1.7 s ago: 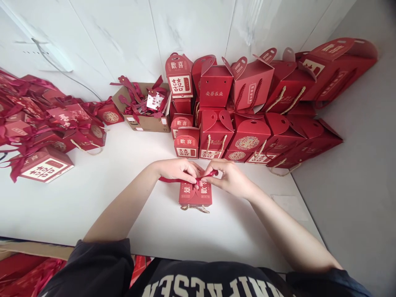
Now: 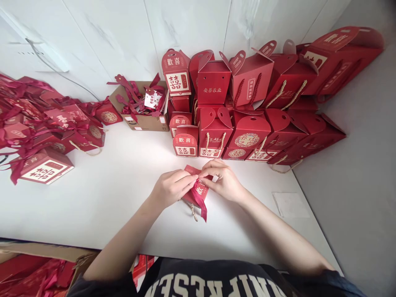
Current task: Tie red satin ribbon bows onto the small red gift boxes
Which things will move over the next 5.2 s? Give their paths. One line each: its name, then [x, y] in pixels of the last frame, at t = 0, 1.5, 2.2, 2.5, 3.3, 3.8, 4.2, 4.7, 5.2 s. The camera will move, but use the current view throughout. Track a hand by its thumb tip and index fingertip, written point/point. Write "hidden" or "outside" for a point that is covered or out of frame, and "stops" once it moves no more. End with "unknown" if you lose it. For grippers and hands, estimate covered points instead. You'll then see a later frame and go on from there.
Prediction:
small red gift box: [196, 190] [200, 186] [200, 185] [200, 184] [203, 184] [201, 183] stops
red satin ribbon: [198, 189] [203, 181] [204, 179] [203, 178] [210, 175] [205, 175] [201, 175] [199, 178] [198, 180]
left hand: [193, 180]/[197, 179] [195, 177]/[201, 177] [195, 177]/[201, 177] [196, 177]/[201, 177] [201, 176]/[206, 175] [198, 175]/[204, 174] [190, 179]/[187, 180] [190, 178]/[183, 184] [183, 184]/[173, 188]
right hand: [199, 179]/[198, 179] [211, 175]/[205, 171] [211, 172]/[205, 167] [213, 171]/[205, 164] [218, 164]/[217, 171] [209, 176]/[210, 177] [211, 172]/[220, 178] [212, 169]/[221, 177] [216, 173]/[227, 179]

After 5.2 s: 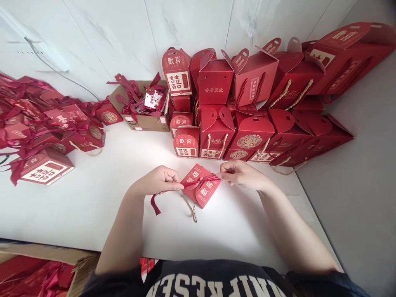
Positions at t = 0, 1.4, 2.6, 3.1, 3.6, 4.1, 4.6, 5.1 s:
small red gift box: [200, 186] [200, 188] [206, 181] [204, 191] [205, 190] [206, 188] [207, 188] [209, 192]
red satin ribbon: [199, 182] [199, 183] [204, 177] [205, 187] [205, 186] [206, 184] [204, 185] [207, 187]
left hand: [184, 186]/[173, 190] [194, 180]/[180, 190] [185, 177]/[179, 185] [187, 173]/[183, 180] [191, 182]/[182, 188] [192, 181]/[187, 189] [189, 191]/[184, 196] [204, 195]/[201, 196]
right hand: [217, 176]/[229, 181] [207, 184]/[222, 181] [222, 173]/[234, 184] [224, 190]/[234, 200] [222, 187]/[235, 194] [217, 182]/[225, 190] [219, 183]/[230, 187] [218, 184]/[228, 188]

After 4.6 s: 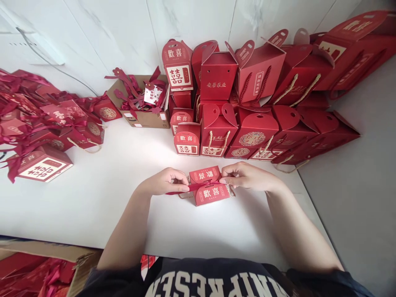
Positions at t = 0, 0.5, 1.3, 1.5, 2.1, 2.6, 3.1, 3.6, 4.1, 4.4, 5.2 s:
left hand: [190, 189]/[185, 194] [205, 194]/[202, 195] [208, 188]/[208, 184] [208, 189]/[208, 182] [210, 186]/[208, 185] [209, 187]/[209, 182] [190, 191]/[182, 195] [192, 192]/[188, 196] [198, 196]/[199, 197] [208, 182]/[207, 184] [206, 189]/[209, 181]
right hand: [220, 181]/[231, 185] [219, 182]/[230, 187] [224, 185]/[234, 192] [223, 186]/[220, 190] [212, 190]/[204, 189] [210, 186]/[213, 185] [233, 174]/[236, 184] [220, 179]/[229, 185] [217, 178]/[226, 183] [218, 178]/[227, 184] [209, 184]/[198, 185]

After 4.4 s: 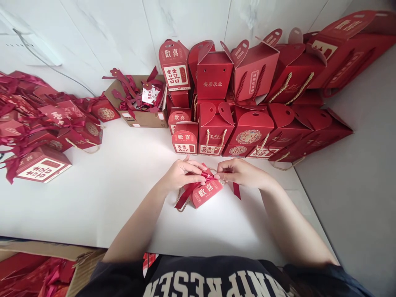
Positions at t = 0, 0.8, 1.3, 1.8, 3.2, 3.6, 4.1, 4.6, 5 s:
red satin ribbon: [205, 177] [198, 180] [202, 180] [202, 179] [203, 180] [203, 179] [201, 182] [201, 183] [206, 182]
left hand: [206, 180]/[205, 182] [204, 186]/[207, 179] [204, 184]/[198, 180] [203, 183]/[193, 179] [197, 180]/[200, 182] [196, 179]/[198, 184] [197, 186]/[189, 187] [197, 181]/[192, 187] [196, 186]/[191, 190]
right hand: [215, 176]/[224, 181] [207, 182]/[196, 182] [206, 176]/[207, 177] [206, 183]/[204, 177] [209, 183]/[208, 182] [205, 178]/[204, 178] [204, 181]/[203, 180] [205, 181]/[204, 181] [213, 177]/[212, 179]

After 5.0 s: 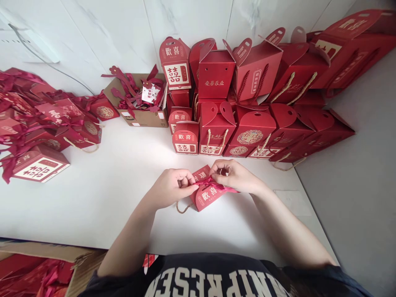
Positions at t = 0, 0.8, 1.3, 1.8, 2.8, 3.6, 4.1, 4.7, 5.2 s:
red satin ribbon: [207, 183] [206, 177] [202, 176] [203, 177] [206, 177] [206, 180] stops
left hand: [197, 187]/[191, 190] [190, 182]/[201, 192] [192, 177]/[198, 174] [195, 175]/[196, 177] [198, 178]/[196, 179] [205, 190]/[192, 186] [204, 191]/[190, 187] [202, 190]/[190, 186] [198, 183]/[186, 183]
right hand: [214, 178]/[213, 180] [219, 168]/[219, 171] [215, 176]/[214, 172] [215, 176]/[216, 177] [213, 174]/[220, 182] [214, 172]/[220, 179] [212, 177]/[221, 185] [216, 171]/[221, 179] [217, 172]/[221, 180]

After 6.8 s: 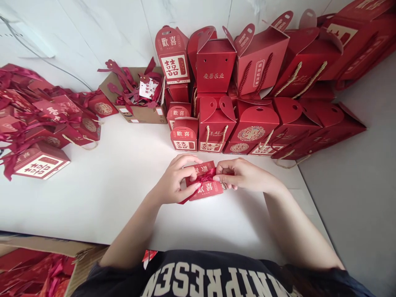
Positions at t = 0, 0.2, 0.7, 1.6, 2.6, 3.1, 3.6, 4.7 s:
small red gift box: [204, 181] [203, 181] [203, 183] [201, 184] [198, 180] [197, 180] [196, 178] [199, 183]
left hand: [197, 184]/[192, 186] [196, 187]/[196, 185] [201, 188]/[198, 193] [193, 183]/[187, 186] [183, 167]/[185, 167] [187, 174]/[193, 173] [191, 168]/[182, 180] [200, 189]/[196, 182]

